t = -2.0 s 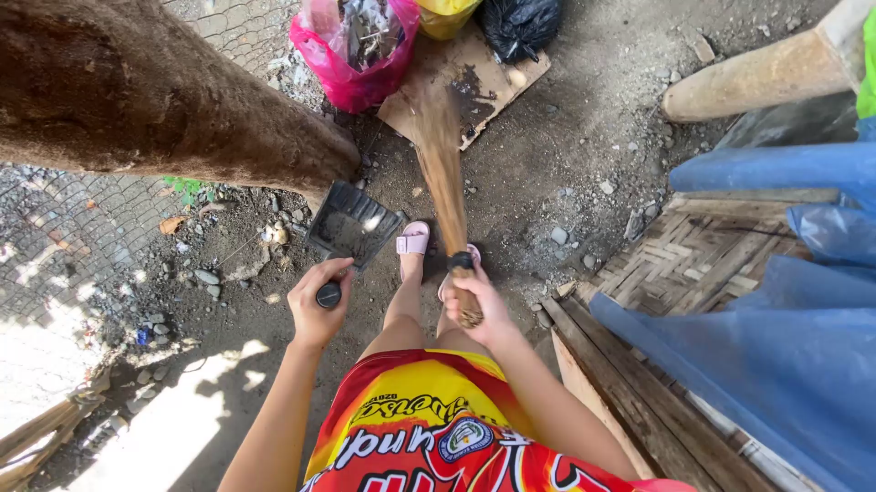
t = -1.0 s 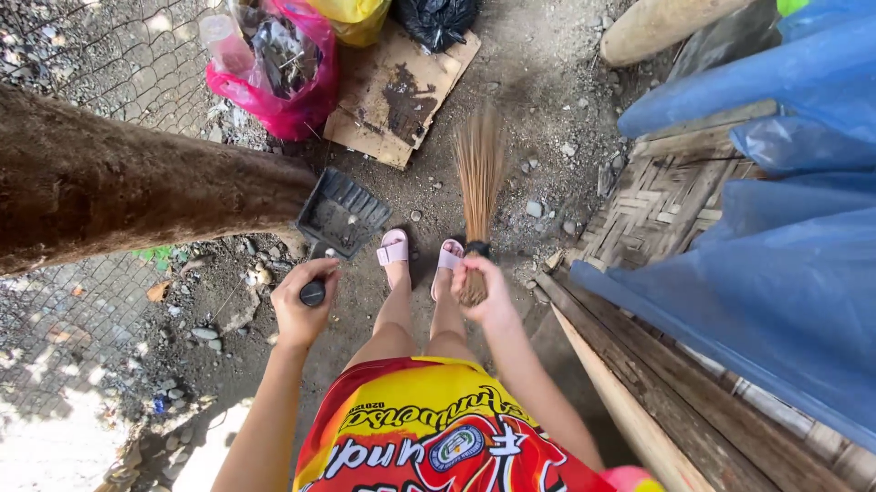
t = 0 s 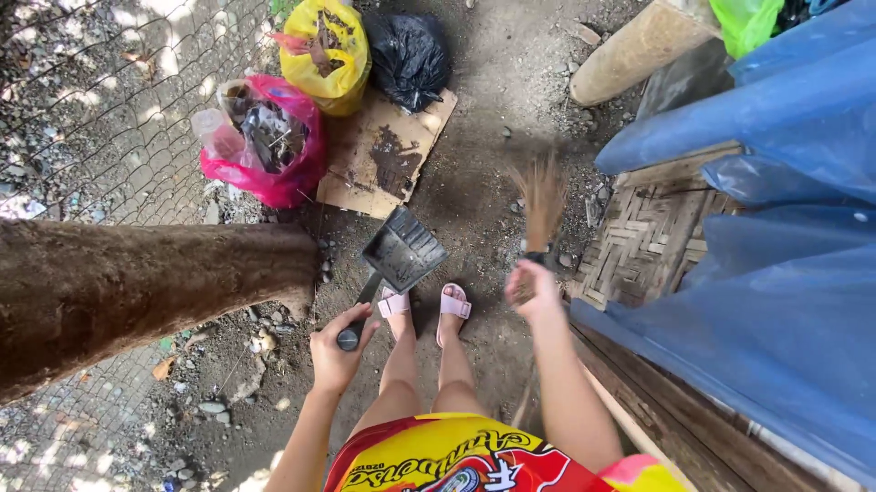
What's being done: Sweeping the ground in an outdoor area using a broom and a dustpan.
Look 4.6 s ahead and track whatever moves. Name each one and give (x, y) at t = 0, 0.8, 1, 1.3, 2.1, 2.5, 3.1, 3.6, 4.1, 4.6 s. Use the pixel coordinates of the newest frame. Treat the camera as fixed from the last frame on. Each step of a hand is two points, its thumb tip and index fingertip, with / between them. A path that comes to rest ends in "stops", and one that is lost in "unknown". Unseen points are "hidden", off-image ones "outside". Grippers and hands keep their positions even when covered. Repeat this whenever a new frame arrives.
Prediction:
brown stick broom: (539, 225) (499, 196) (484, 160) (565, 188) (511, 235) (528, 263) (527, 325) (459, 332) (506, 407) (525, 465)
black long-handled dustpan: (397, 257) (411, 258) (414, 255) (406, 256) (396, 273) (389, 289) (350, 318) (344, 329) (329, 398) outside
left hand: (378, 325)/(366, 304) (392, 323)/(380, 304) (394, 322)/(383, 302) (383, 331)/(369, 311) (370, 344)/(355, 323) (360, 355)/(346, 335) (314, 364)/(304, 345) (304, 369)/(295, 349) (266, 445)/(249, 438) outside
right hand: (521, 260)/(522, 267) (463, 241)/(466, 246) (467, 202)/(470, 211) (552, 223)/(551, 232) (482, 282)/(485, 288) (527, 294)/(524, 302) (523, 353)/(519, 361) (462, 367)/(460, 377) (494, 456)/(492, 460) outside

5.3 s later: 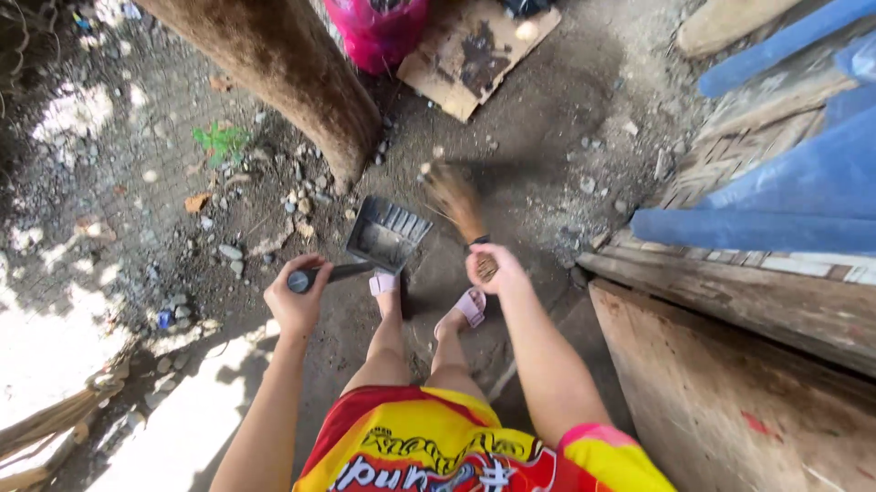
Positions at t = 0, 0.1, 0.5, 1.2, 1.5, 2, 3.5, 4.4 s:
brown stick broom: (465, 219) (498, 221) (482, 226) (492, 210) (526, 206) (510, 257) (525, 268) (459, 260)
black long-handled dustpan: (382, 242) (381, 241) (381, 231) (391, 231) (396, 246) (414, 244) (334, 253) (249, 259)
left hand: (327, 266)/(316, 257) (328, 265)/(316, 257) (332, 262)/(319, 251) (346, 267)/(334, 256) (354, 276)/(342, 265) (375, 271)/(363, 260) (283, 280)/(272, 273) (201, 289)/(193, 280)
right hand: (475, 246)/(479, 252) (509, 252)/(511, 258) (462, 270)/(464, 278) (468, 247)/(470, 258) (524, 236)/(525, 246) (518, 295)/(516, 304) (501, 334)/(504, 338) (427, 313)/(428, 315)

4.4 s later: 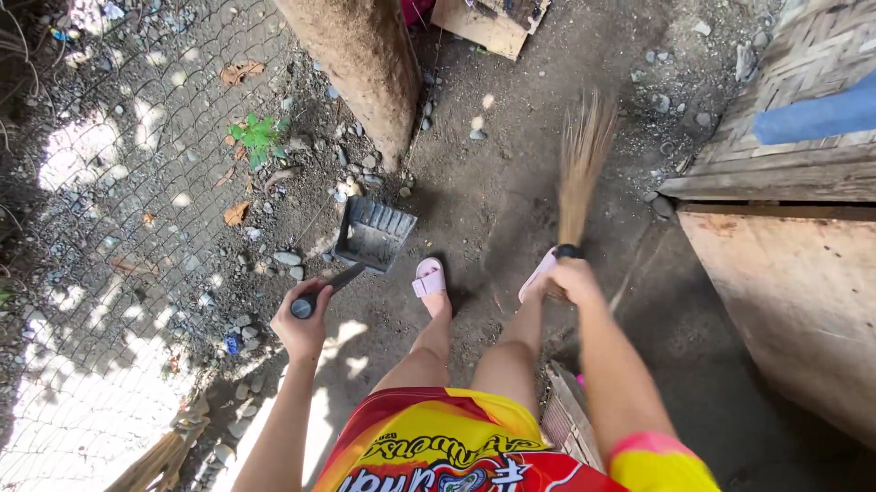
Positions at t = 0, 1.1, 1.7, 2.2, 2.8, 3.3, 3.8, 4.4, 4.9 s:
brown stick broom: (575, 202) (427, 259) (481, 275) (505, 283) (607, 341) (578, 324) (668, 411) (634, 343) (597, 213)
black long-handled dustpan: (370, 243) (362, 252) (341, 267) (342, 298) (415, 290) (490, 280) (525, 270) (515, 243) (475, 234)
left hand: (328, 288)/(316, 280) (312, 301)/(300, 294) (274, 330)/(262, 324) (286, 349)/(276, 347) (335, 352)/(325, 348) (416, 321)/(407, 313) (442, 297)/(434, 288) (449, 256)/(441, 246) (421, 242)/(413, 235)
right hand: (548, 269)/(550, 270) (439, 331)/(444, 332) (428, 341)/(429, 350) (514, 385)/(516, 380) (591, 422)/(593, 428) (538, 330)/(541, 338) (627, 396)/(626, 405) (583, 365)/(578, 377) (561, 305)/(553, 307)

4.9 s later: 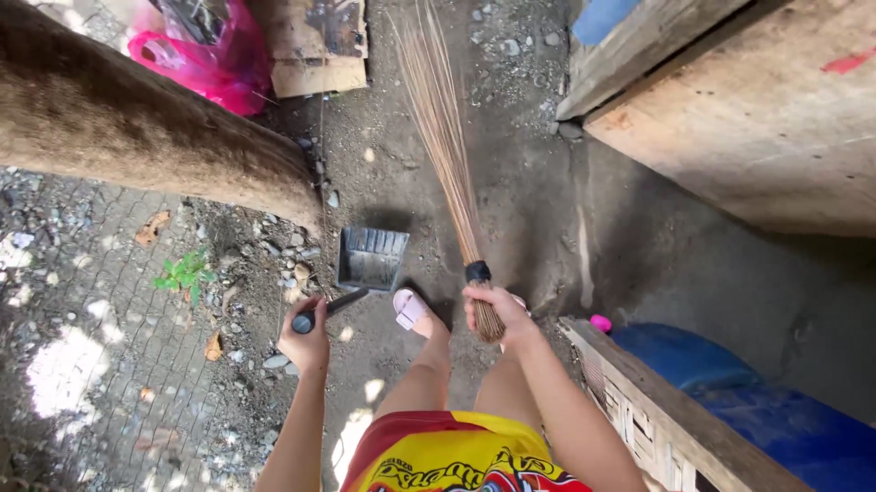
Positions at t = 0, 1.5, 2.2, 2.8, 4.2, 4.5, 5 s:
brown stick broom: (454, 191) (523, 208) (479, 194) (483, 175) (611, 281) (450, 338) (572, 340)
black long-handled dustpan: (370, 267) (435, 267) (428, 282) (436, 291) (280, 373) (267, 382) (297, 368)
left hand: (322, 302)/(313, 299) (432, 340)/(426, 345) (434, 358)/(429, 364) (447, 372)/(443, 376) (246, 455)/(240, 456) (229, 474)/(224, 472) (247, 444)/(241, 442)
right hand: (470, 287)/(467, 292) (596, 241)/(600, 244) (524, 211)/(530, 214) (520, 227)/(524, 224) (619, 318)/(606, 344) (434, 387)/(439, 390) (574, 405)/(577, 408)

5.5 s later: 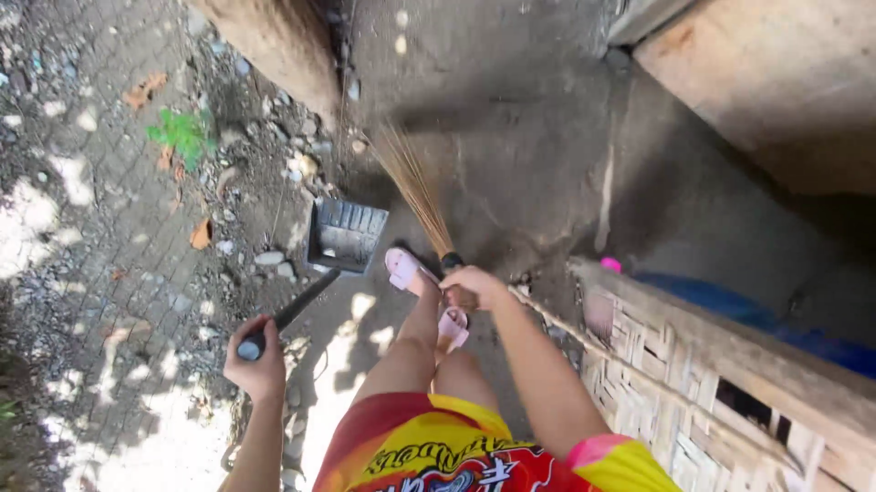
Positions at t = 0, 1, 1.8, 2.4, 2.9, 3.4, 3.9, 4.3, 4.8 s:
brown stick broom: (427, 219) (605, 314) (481, 258) (428, 245) (300, 260) (290, 281) (272, 292) (251, 281) (375, 301)
black long-handled dustpan: (342, 243) (282, 348) (206, 336) (218, 332) (208, 333) (188, 353) (182, 398) (167, 377) (148, 400)
left hand: (269, 324)/(262, 320) (219, 426)/(213, 426) (146, 419)/(140, 417) (158, 403)/(154, 398) (150, 410)/(145, 404) (131, 439)/(128, 435) (149, 481)/(144, 481) (136, 474)/(134, 473) outside
right hand: (440, 289)/(446, 292) (562, 364)/(562, 371) (443, 324)/(447, 328) (416, 320)/(419, 324) (313, 337)/(318, 336) (304, 376)/(311, 379) (319, 324)/(324, 323) (315, 343)/(322, 343) (391, 366)/(399, 370)

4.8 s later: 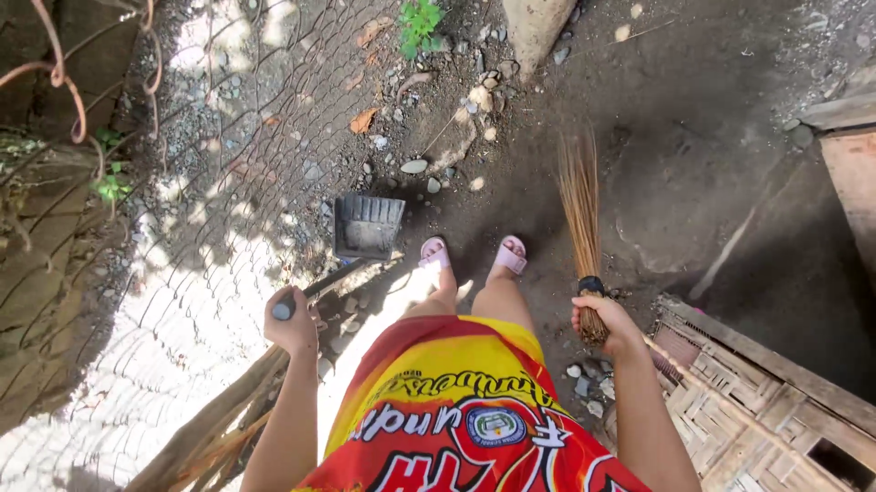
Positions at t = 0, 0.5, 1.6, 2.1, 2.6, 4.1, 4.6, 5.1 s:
brown stick broom: (584, 239) (614, 248) (488, 242) (499, 149) (650, 250) (622, 307) (620, 263) (547, 133)
black long-handled dustpan: (365, 235) (373, 260) (381, 273) (412, 234) (453, 119) (423, 92) (433, 108) (456, 110)
left hand: (296, 290)/(291, 289) (315, 318)/(311, 319) (338, 336)/(335, 337) (362, 299)/(357, 298) (362, 167)/(356, 165) (333, 84)/(328, 75) (339, 101)/(334, 93) (376, 111)/(370, 106)
right hand: (574, 299)/(578, 305) (617, 307)/(617, 313) (533, 298)/(540, 304) (540, 208)/(549, 212) (617, 300)/(618, 306) (584, 324)/(584, 330) (574, 264)/(579, 273) (579, 247)/(585, 239)

